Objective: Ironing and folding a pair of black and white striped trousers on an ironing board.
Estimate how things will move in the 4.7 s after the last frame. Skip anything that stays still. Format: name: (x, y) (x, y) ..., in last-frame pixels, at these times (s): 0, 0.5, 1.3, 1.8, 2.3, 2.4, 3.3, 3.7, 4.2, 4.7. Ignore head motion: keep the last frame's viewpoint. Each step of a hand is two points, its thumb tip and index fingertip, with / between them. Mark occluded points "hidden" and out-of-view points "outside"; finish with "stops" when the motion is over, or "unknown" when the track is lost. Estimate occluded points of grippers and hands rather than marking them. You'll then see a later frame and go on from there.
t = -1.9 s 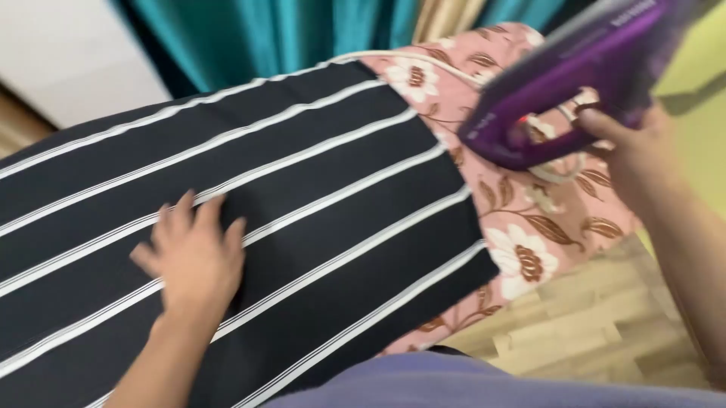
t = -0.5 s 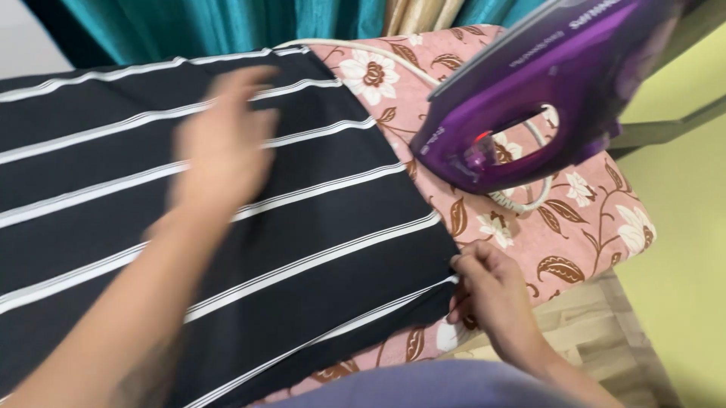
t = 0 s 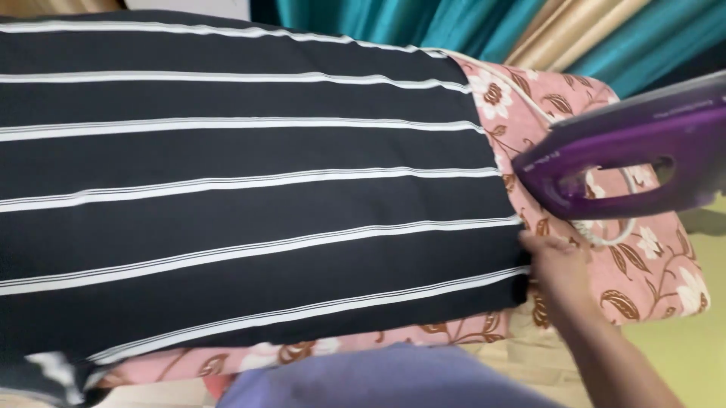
purple steam iron: (635, 153) (635, 153) (635, 153) (635, 153) (635, 153) (635, 153) (635, 153) (635, 153) (624, 158) (438, 184)
black and white striped garment: (233, 187) (191, 196) (165, 211) (55, 219) (248, 199) (257, 198) (237, 197) (237, 181) (237, 181) (195, 188)
right hand: (527, 235)/(523, 251) (528, 254)/(538, 256) (57, 278)/(43, 220) (292, 221)/(300, 185) (471, 61)/(485, 70) (470, 47)/(485, 55) (457, 15)/(459, 21) (401, 196)/(421, 159) (664, 153)/(659, 154) (415, 193)/(380, 140)

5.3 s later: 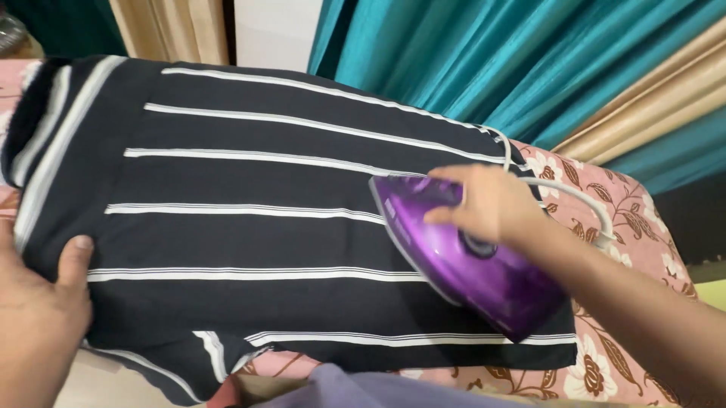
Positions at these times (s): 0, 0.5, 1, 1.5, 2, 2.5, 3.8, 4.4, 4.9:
purple steam iron: (465, 252) (351, 244) (225, 263) (203, 293) (576, 270) (549, 305) (200, 278) (82, 282) (484, 254)
black and white striped garment: (284, 215) (253, 220) (254, 221) (280, 218) (280, 218) (280, 218) (275, 213) (293, 210) (279, 213)
left hand: (73, 249)/(4, 225) (46, 265)/(39, 258) outside/(26, 271) (56, 175)/(64, 169) (219, 234)/(190, 190) (210, 236)/(184, 195) (55, 288)/(59, 303) (45, 303)/(45, 302) (2, 277)/outside
right hand: (427, 222)/(433, 177) (322, 223)/(320, 174) (211, 254)/(190, 194) (157, 264)/(159, 215) (556, 228)/(563, 209) (518, 282)/(517, 233) (154, 291)/(125, 224) outside (443, 212)/(456, 175)

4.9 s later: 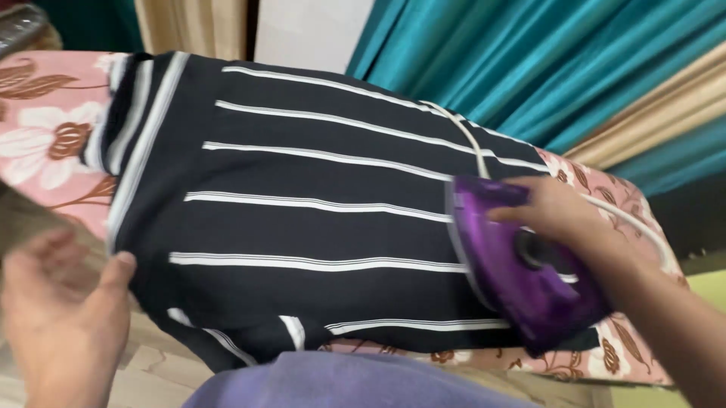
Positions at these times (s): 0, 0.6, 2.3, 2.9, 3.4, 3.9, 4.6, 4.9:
purple steam iron: (524, 261) (702, 226) (693, 260) stops
black and white striped garment: (323, 210) (323, 210) (373, 209) (292, 224) (323, 217) (313, 228) (332, 249) (301, 204)
left hand: (125, 257)/(64, 237) (459, 295)/(440, 244) unknown
right hand: (495, 220)/(503, 187) outside (622, 296)/(623, 307) (559, 237)/(570, 242) (536, 166)/(550, 172) (518, 157)/(531, 171) (212, 234)/(226, 187) (506, 217)/(531, 208)

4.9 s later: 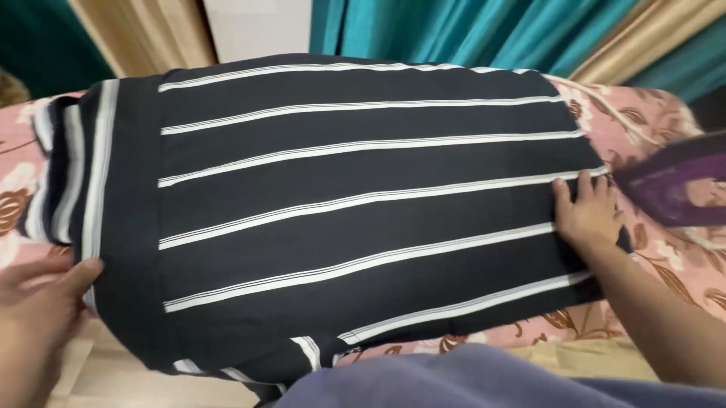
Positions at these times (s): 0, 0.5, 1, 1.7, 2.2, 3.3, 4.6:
purple steam iron: (681, 184) (681, 184) outside outside (684, 233) (295, 322) (553, 301)
black and white striped garment: (329, 204) (342, 219) (342, 219) (342, 219) (342, 219) (377, 217) (366, 218)
left hand: (100, 266)/(80, 263) (380, 244)/(367, 204) (588, 305)/(574, 250) (440, 233)/(425, 211) (330, 271)/(303, 246) (198, 360)/(195, 342) (321, 233)/(271, 209)
right hand: (550, 182)/(578, 167) (553, 244)/(574, 224) outside (654, 237)/(612, 199) (607, 226)/(575, 186) (252, 319)/(201, 269) (449, 286)/(405, 235)

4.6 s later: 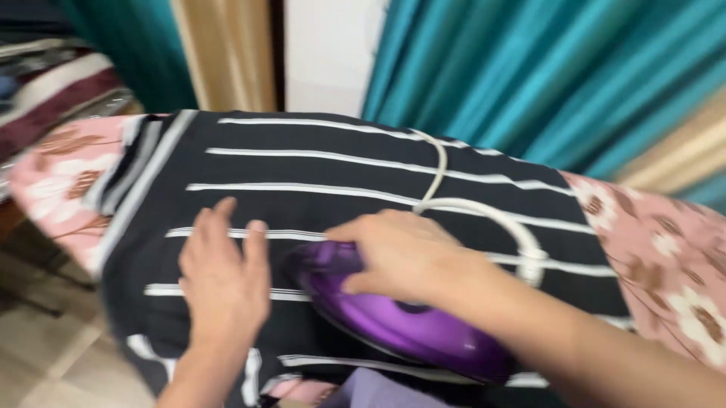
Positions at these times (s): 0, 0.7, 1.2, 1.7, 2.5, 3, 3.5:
purple steam iron: (403, 312) (722, 340) (609, 251) (434, 304) (251, 269) (251, 271) (166, 279)
black and white striped garment: (340, 244) (340, 244) (340, 244) (340, 244) (320, 231) (310, 230) (328, 233)
left hand: (255, 230)/(223, 205) (404, 280)/(379, 243) (420, 282)/(397, 242) (143, 298)/(136, 306) (128, 307)/(130, 303) (129, 327)/(132, 300) (112, 325)/(104, 305)
right hand: (348, 295)/(327, 246) (677, 337)/(623, 286) (575, 224)/(569, 190) (422, 315)/(378, 272) (216, 282)/(197, 243) (215, 283)/(188, 251) (123, 287)/(86, 249)

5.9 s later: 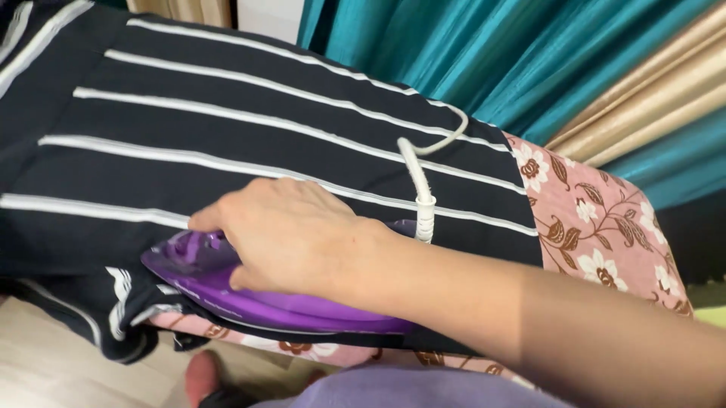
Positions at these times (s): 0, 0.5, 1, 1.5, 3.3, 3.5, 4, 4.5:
purple steam iron: (278, 289) (132, 211) (20, 164) outside (198, 166) (124, 141) (78, 89) (61, 107)
black and white striped garment: (233, 170) (191, 178) (195, 174) (157, 161) (241, 190) (225, 178) (230, 174) (230, 173)
right hand: (245, 281)/(193, 233) (92, 219)/(27, 161) outside outside (182, 183)/(129, 135) (73, 141)/(38, 87) outside (14, 109)/outside

